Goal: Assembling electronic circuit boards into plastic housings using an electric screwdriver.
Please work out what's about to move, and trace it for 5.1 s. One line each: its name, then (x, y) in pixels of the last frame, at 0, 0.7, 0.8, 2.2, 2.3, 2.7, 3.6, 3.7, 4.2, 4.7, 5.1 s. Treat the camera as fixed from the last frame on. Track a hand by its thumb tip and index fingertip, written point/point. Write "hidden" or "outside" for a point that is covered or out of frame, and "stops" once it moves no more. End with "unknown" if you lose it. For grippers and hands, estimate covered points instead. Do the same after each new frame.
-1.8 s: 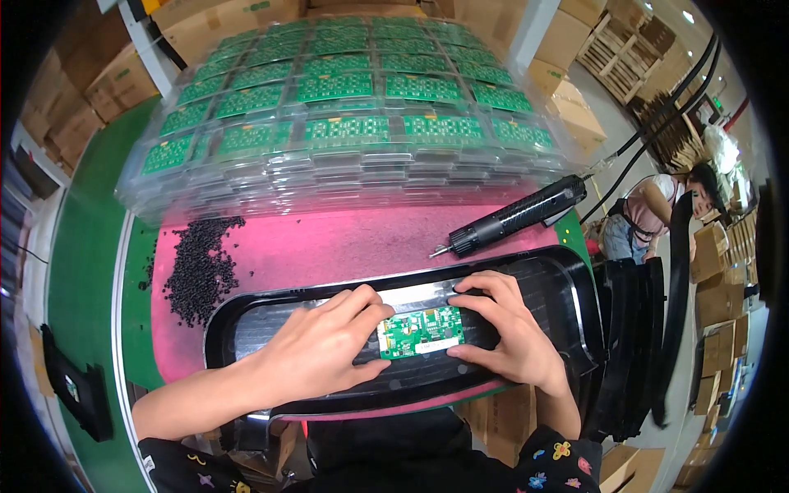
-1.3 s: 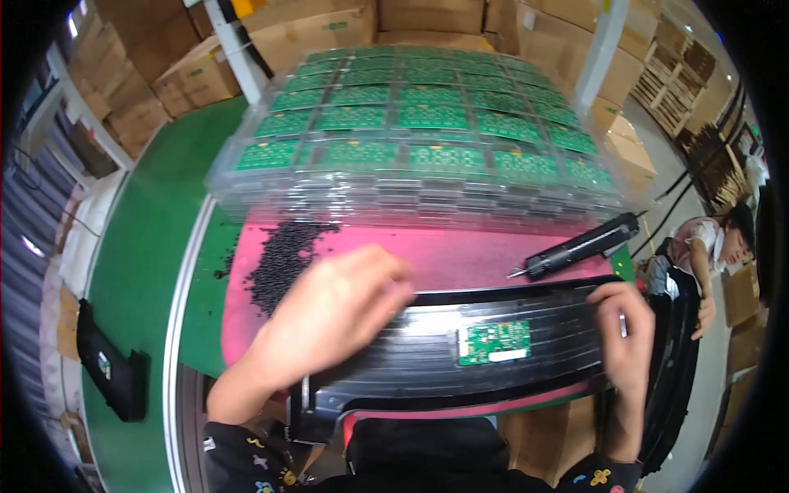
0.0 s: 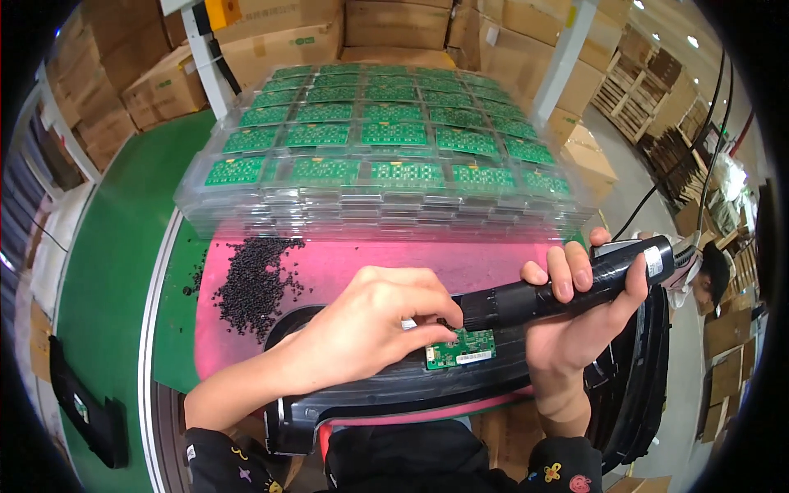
black electric screwdriver: (561, 288) (593, 349) (588, 359) (590, 360) (594, 341) (585, 303) (571, 283) (571, 302) (586, 351) (536, 311) (518, 291)
left hand: (446, 338)/(455, 318) (447, 329)/(457, 316) (454, 344)/(463, 332) (443, 349)/(445, 335) (438, 347)/(440, 334) (428, 387)/(426, 374) (413, 382)/(432, 367) (421, 382)/(433, 364) (444, 366)/(448, 343) (422, 319)/(425, 305) (402, 324)/(422, 306)
right hand: (649, 255)/(603, 233) (683, 364)/(651, 319) (682, 377)/(651, 325) (660, 398)/(640, 342) (660, 372)/(633, 318) (615, 310)/(576, 279) (559, 298)/(542, 265) (578, 316)/(552, 281) (663, 377)/(624, 324) (549, 332)/(513, 290) (503, 313)/(491, 265)

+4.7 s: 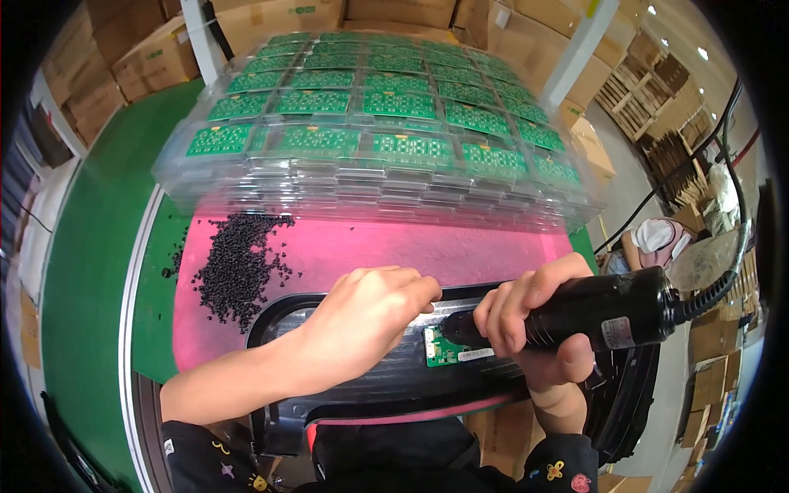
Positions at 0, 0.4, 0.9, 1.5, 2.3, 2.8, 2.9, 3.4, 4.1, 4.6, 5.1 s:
black electric screwdriver: (561, 314) (539, 290) (526, 273) (608, 355) (566, 367) (544, 365) (546, 370) (576, 380) (572, 373) (538, 364) (504, 367)
left hand: (424, 311)/(428, 297) (401, 316)/(425, 297) (401, 319)/(418, 302) (451, 358)/(468, 325) (434, 327)/(453, 300) (443, 324)/(452, 298) (435, 342)/(443, 318) (440, 372)/(444, 355) (429, 362)/(439, 350) (440, 330)/(442, 313) (420, 331)/(447, 306)
right hand: (584, 345)/(537, 289) (533, 319)/(513, 259) (486, 312)/(481, 265) (697, 382)/(664, 335) (631, 409)/(585, 349) (599, 415)/(556, 350) (612, 415)/(573, 354) (647, 429)/(619, 373) (639, 435)/(601, 363) (581, 427)/(536, 347) (523, 450)/(490, 362)

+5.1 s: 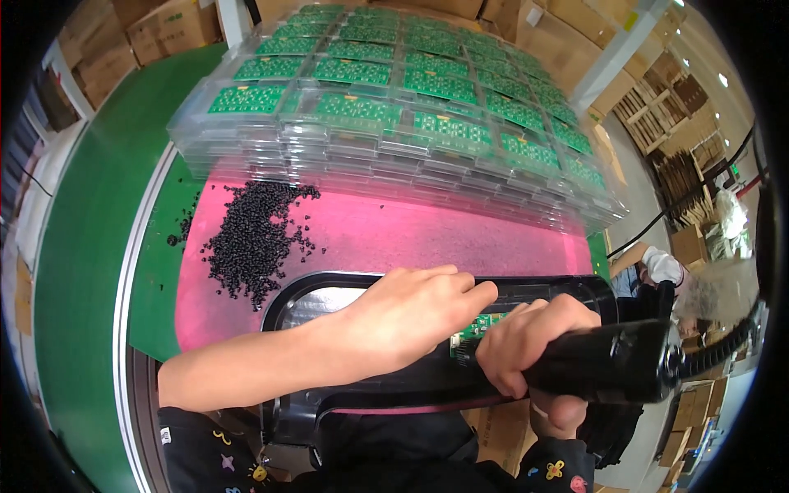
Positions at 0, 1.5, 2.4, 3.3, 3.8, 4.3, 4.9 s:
black electric screwdriver: (565, 360) (618, 337) (613, 307) (548, 244) stops
black curved plastic housing: (450, 343) (450, 343) (454, 340) (53, 184) (70, 268) hidden hidden
green circuit board: (481, 329) (481, 329) (481, 329) (47, 146) (60, 287) hidden hidden
black curved plastic housing: hidden hidden hidden hidden hidden (634, 376) (647, 327)
left hand: (449, 320)/(478, 297) (460, 343)/(480, 320) (388, 292)/(393, 263) (79, 339)/(72, 300) (62, 304)/(67, 293) (85, 282)/(68, 247) (365, 282)/(350, 243)
right hand: (574, 442)/(536, 356) (659, 358)/(622, 313) (632, 320)/(606, 289) unknown

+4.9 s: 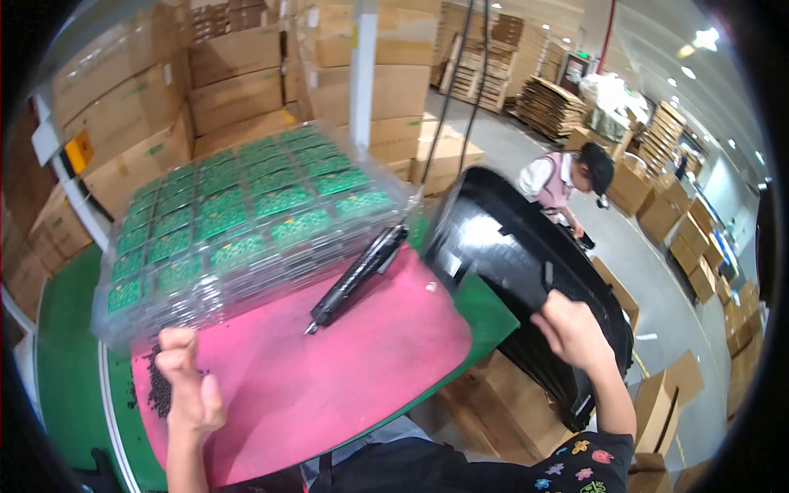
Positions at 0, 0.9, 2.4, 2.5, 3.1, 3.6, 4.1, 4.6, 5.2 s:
black electric screwdriver: (359, 276) (359, 276) (359, 276) (359, 276) (351, 263) (343, 251) (346, 308) (348, 318) (375, 338)
black curved plastic housing: (524, 265) (345, 388) (338, 382) stops
green circuit board: (282, 201) (282, 201) (340, 366) (340, 366) (316, 358) stops
left hand: (213, 376)/(189, 357) (243, 385)/(234, 380) (333, 403)/(317, 368) (333, 404)/(317, 367) (326, 401)/(311, 361) (323, 394)/(307, 355) (321, 384)/(303, 361) (327, 400)/(314, 378) (304, 373)/(305, 368)
right hand: (538, 326)/(544, 321) (301, 206)/(274, 168) (390, 379)/(370, 341) (390, 378)/(370, 338) (378, 244)/(393, 216) (357, 209)/(332, 207) (430, 273)/(367, 269) (439, 306)/(378, 296) (466, 329)/(428, 306)

